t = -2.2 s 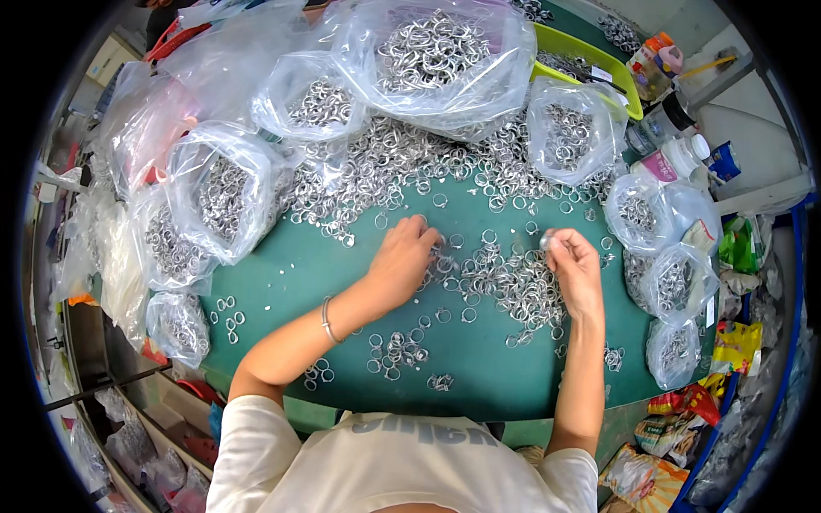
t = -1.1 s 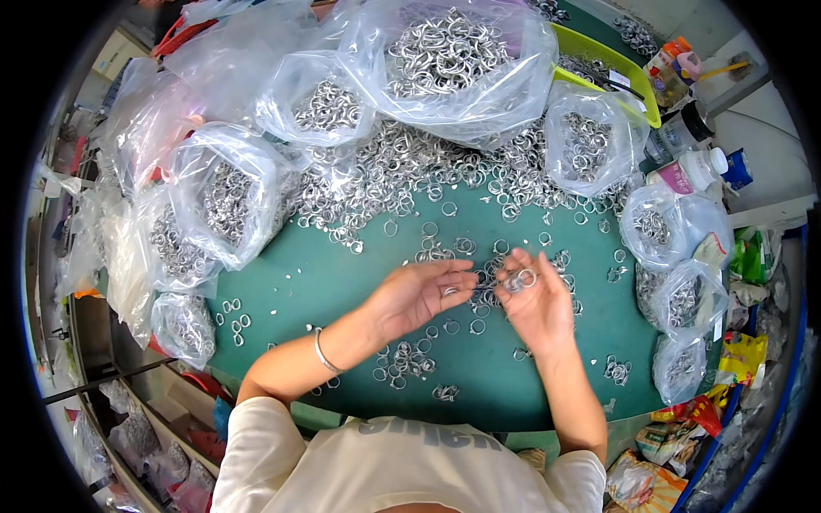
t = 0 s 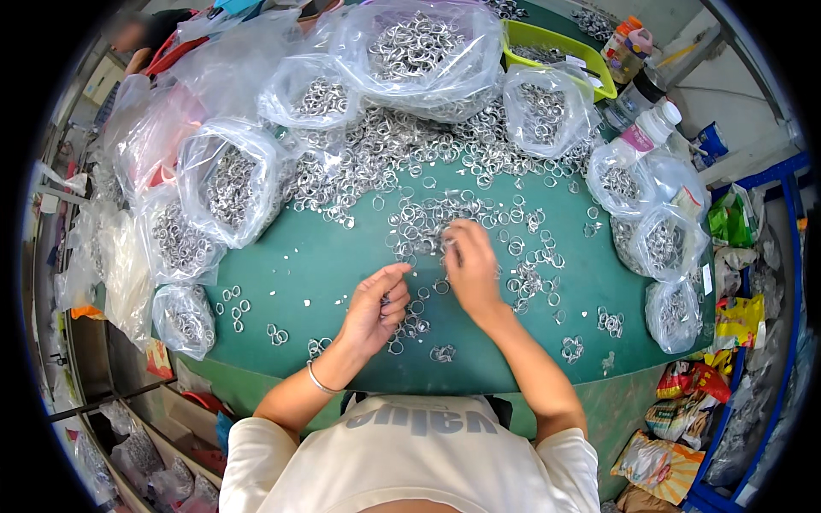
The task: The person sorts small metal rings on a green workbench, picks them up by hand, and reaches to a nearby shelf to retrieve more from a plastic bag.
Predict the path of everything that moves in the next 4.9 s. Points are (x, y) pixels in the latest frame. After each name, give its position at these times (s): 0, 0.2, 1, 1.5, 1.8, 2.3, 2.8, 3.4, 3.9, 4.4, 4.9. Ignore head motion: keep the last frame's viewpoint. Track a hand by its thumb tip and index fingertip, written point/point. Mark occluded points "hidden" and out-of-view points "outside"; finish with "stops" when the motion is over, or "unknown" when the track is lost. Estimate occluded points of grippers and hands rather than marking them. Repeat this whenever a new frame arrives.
handful of silver rings: (385, 300) (385, 294) (387, 240) (387, 249) hidden hidden hidden hidden (396, 236) (392, 244) (402, 259)
left hand: (397, 275)/(407, 268) (394, 268)/(404, 260) (406, 237)/(414, 229) (405, 245)/(409, 236) (404, 244)/(408, 231) (398, 242)/(401, 233) (395, 236)/(399, 225) (405, 231)/(398, 213) (417, 235)/(418, 229) (414, 234)/(423, 237) (427, 255)/(430, 240)
right hand: (448, 247)/(446, 233) (483, 257)/(482, 247) (541, 226)/(544, 222) (540, 231)/(538, 220) (532, 243)/(515, 224) (510, 222)/(514, 211) (517, 216)/(516, 206) (458, 240)/(457, 222) (437, 228)/(440, 223) (438, 240)/(438, 235) (441, 245)/(436, 247)

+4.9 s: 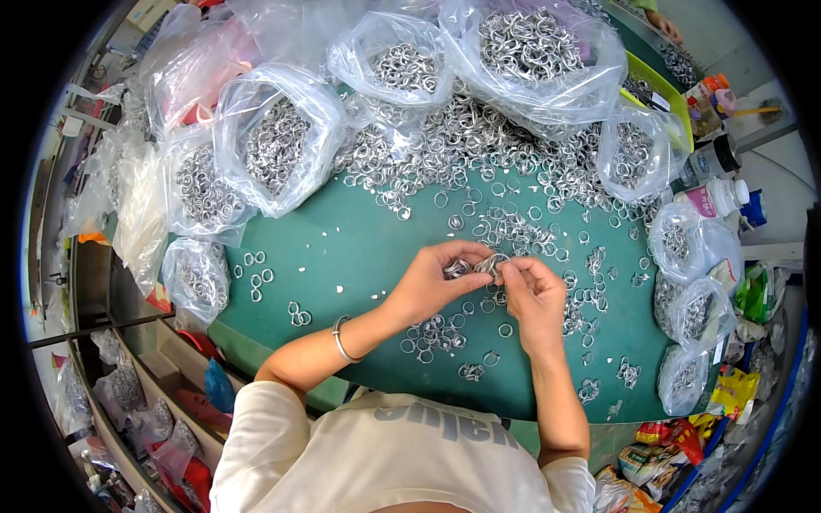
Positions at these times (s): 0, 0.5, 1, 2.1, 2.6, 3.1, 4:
handful of silver rings: (458, 268) (451, 260) (454, 263) (448, 291) (447, 295) (449, 296) (448, 309)
left hand: (486, 272)/(491, 255) (480, 267)/(478, 257) (477, 262)/(481, 261) (477, 300)/(475, 292) (478, 308)/(471, 295) (483, 308)/(475, 301) (483, 324)/(478, 314)
right hand: (505, 267)/(497, 266) (510, 265)/(501, 268) (504, 267)/(500, 251) (498, 287)/(498, 287) (497, 307)/(500, 301) (499, 314)/(500, 307) (498, 315)/(485, 322)

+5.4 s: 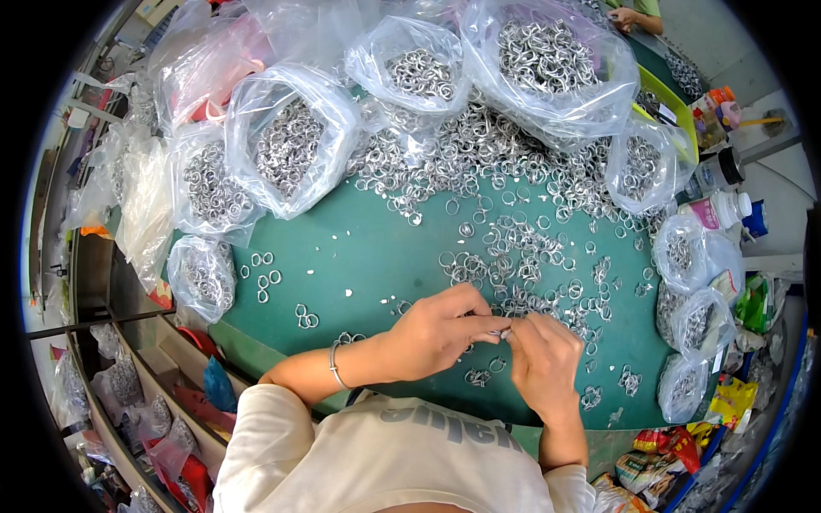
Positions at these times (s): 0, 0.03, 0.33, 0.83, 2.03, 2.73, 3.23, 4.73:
handful of silver rings: hidden hidden (449, 326) (457, 332) (452, 327) (451, 341) (456, 325) (449, 362)
left hand: (485, 334)/(506, 324) (484, 333)/(506, 325) (486, 337)/(495, 326) (491, 346)/(500, 339) (490, 337)/(493, 327) (488, 356)/(500, 348) (487, 326)/(492, 336) (453, 327)/(471, 337)
right hand: (511, 331)/(514, 331) (512, 331)/(515, 331) (506, 337)/(510, 335) (504, 349)/(510, 347) (504, 343)/(499, 354) (508, 355)/(513, 351) (497, 349)/(505, 350) (469, 363)/(454, 338)

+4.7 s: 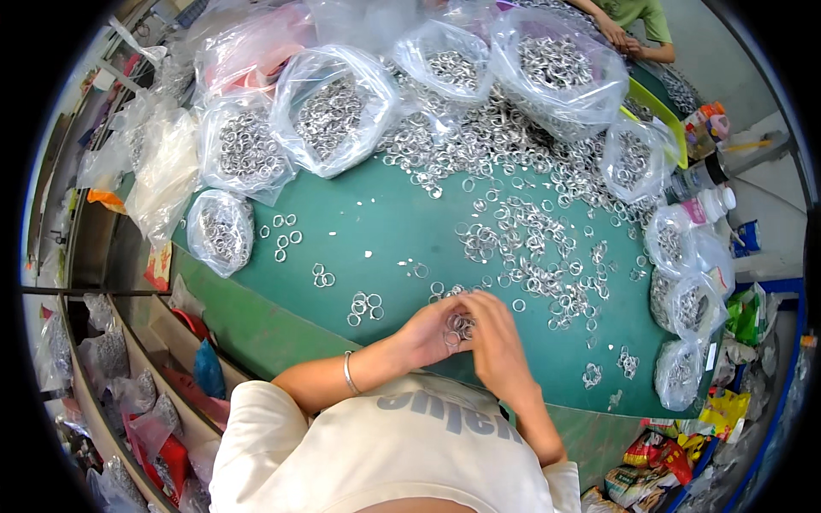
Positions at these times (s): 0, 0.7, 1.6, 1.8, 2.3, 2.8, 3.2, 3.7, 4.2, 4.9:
handful of silver rings: (459, 327) (451, 336) hidden hidden hidden hidden (498, 331) (489, 330) (502, 317) (491, 325)
left hand: (464, 293)/(481, 303) (468, 313)/(477, 329) (505, 270)/(503, 262) (506, 272)/(511, 258) (488, 259)/(492, 248) (523, 306)/(527, 295) (518, 311)/(519, 333) (514, 310)/(518, 320) (511, 273)/(535, 303) (515, 308)/(524, 313)
right hand: (480, 324)/(468, 297) (576, 297)/(579, 294) (597, 306)/(591, 302) (582, 313)/(591, 303) (529, 294)/(533, 276) (581, 326)/(591, 317) (556, 328)/(579, 306) (569, 285)/(580, 265) (584, 290)/(589, 287) (590, 298)/(593, 296)

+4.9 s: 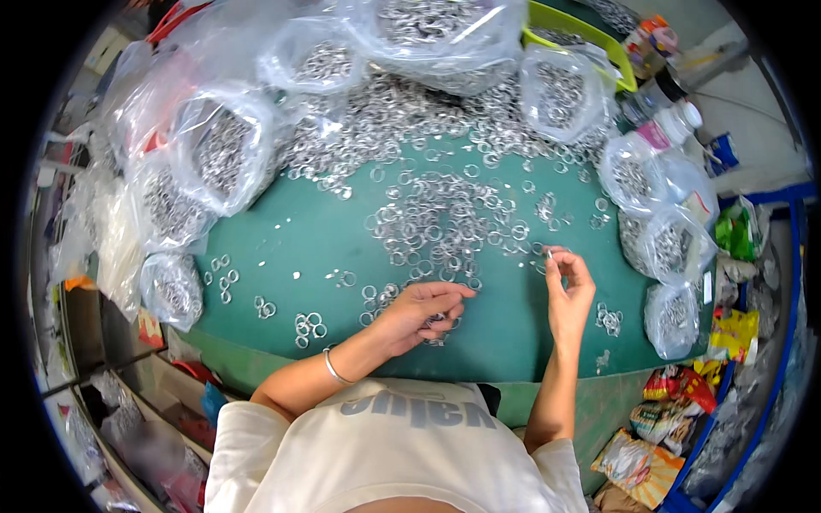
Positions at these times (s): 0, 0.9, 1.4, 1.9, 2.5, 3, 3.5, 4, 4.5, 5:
handful of silver rings: (436, 318) (323, 316) (272, 313) (229, 305) (220, 286) (213, 271) stops
silver ring: hidden hidden hidden hidden hidden hidden hidden (425, 276) (429, 285) (410, 303)
left hand: (458, 295)/(471, 297) (344, 369)/(349, 382) (248, 290)/(270, 267) (207, 293)/(223, 286) (245, 261)/(234, 248) (341, 307)/(336, 271) (375, 271)/(382, 254) (362, 309)/(362, 289) (382, 302)/(389, 281) (392, 315)/(402, 288)
right hand: (547, 263)/(550, 260) (300, 303)/(283, 289) (328, 307)/(320, 303) (337, 313)/(327, 308) (415, 295)/(408, 281) (438, 270)/(431, 257) (459, 261)/(457, 250) (432, 288)/(428, 267) (431, 296)/(433, 278) (415, 309)/(411, 295)

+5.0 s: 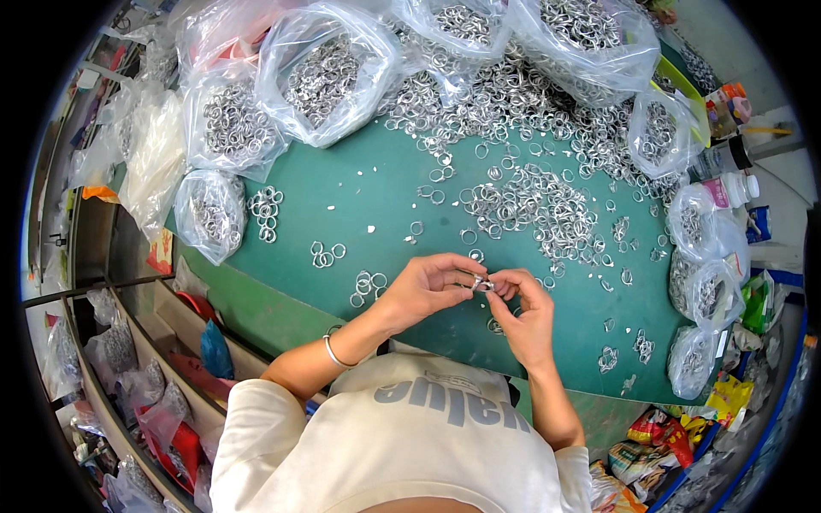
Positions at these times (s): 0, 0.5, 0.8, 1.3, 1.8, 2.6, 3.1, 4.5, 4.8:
silver ring: (476, 255) (476, 255) (476, 255) (488, 270) (526, 292) hidden hidden hidden hidden
left hand: (467, 294)/(483, 269) (455, 294)/(459, 280) (470, 291)/(465, 273) (459, 273)/(469, 281) (480, 281)/(492, 284) (503, 219)/(510, 199) (464, 195)/(479, 176) (300, 249)/(299, 245) (272, 211)/(266, 206)
right hand: (489, 293)/(491, 278) (502, 286)/(504, 271) (491, 272)/(493, 250) (488, 282)/(495, 262) (521, 297)/(526, 284) (540, 252)/(559, 223) (606, 260)/(609, 248) (547, 304)/(544, 297) (549, 302)/(549, 294)

